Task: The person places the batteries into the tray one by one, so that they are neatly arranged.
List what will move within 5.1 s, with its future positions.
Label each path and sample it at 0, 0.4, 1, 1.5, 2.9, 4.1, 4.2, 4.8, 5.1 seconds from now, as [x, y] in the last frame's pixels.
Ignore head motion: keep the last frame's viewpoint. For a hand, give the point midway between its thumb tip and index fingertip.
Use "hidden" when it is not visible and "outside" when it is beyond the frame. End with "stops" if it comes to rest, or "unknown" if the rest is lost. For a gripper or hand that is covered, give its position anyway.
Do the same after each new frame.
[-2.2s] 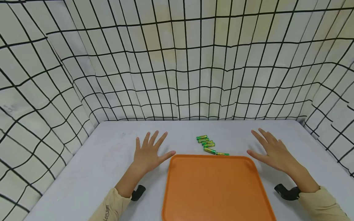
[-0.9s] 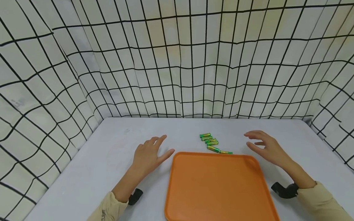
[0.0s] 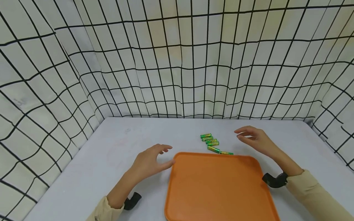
left hand: [166, 155] [168, 166] [166, 172] [164, 172] stops
right hand: [229, 135] [224, 136] [221, 145] [221, 150] [220, 153] [220, 150] [220, 150] [220, 148] [217, 148]

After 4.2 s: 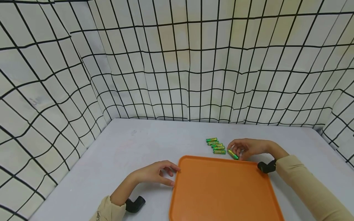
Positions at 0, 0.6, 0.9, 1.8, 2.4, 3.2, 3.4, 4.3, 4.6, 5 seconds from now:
green and gold battery: [233, 155] [233, 152] [231, 151] [223, 156] [215, 160] [204, 163] [201, 167] [190, 172] [185, 175] [184, 175]
right hand: [226, 154] [226, 153] [223, 152] [215, 156] [208, 159] [197, 163] [194, 167] [183, 172] [178, 174] [176, 175]

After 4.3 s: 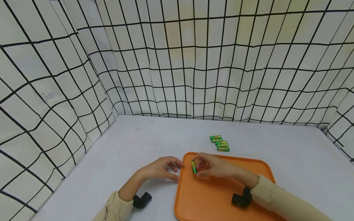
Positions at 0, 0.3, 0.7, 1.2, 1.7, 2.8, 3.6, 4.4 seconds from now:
green and gold battery: [194, 168] [190, 170] [188, 170] [185, 172] stops
right hand: [187, 167] [183, 170] [181, 170] [180, 171] [180, 170] [181, 169] [187, 163] [200, 155]

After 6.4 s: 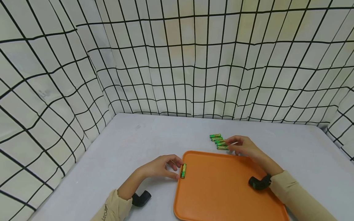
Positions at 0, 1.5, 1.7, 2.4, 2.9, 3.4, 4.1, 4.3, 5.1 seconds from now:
green and gold battery: [223, 147] [224, 149] [224, 149] [221, 148] [215, 154] [207, 162] [201, 165] [199, 166] [194, 166]
right hand: [219, 144] [219, 150] [218, 149] [216, 149] [211, 155] [204, 162] [198, 165] [195, 166] [190, 165]

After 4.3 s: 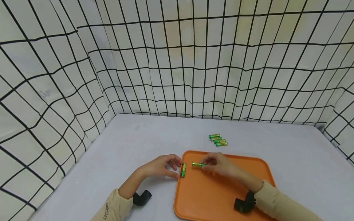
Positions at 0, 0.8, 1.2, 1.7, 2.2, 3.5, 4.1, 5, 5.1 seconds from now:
green and gold battery: [199, 165] [194, 164] [192, 166] [191, 170] [189, 171] stops
right hand: [194, 165] [190, 165] [187, 166] [186, 171] [183, 169] stops

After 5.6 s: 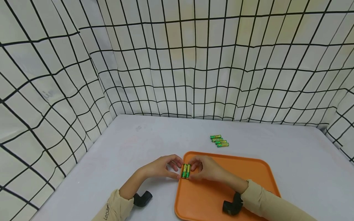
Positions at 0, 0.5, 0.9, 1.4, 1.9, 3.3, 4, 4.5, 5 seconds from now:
right hand: [182, 171] [183, 170] [186, 166] [193, 159] [199, 153] [217, 143] [218, 143] stops

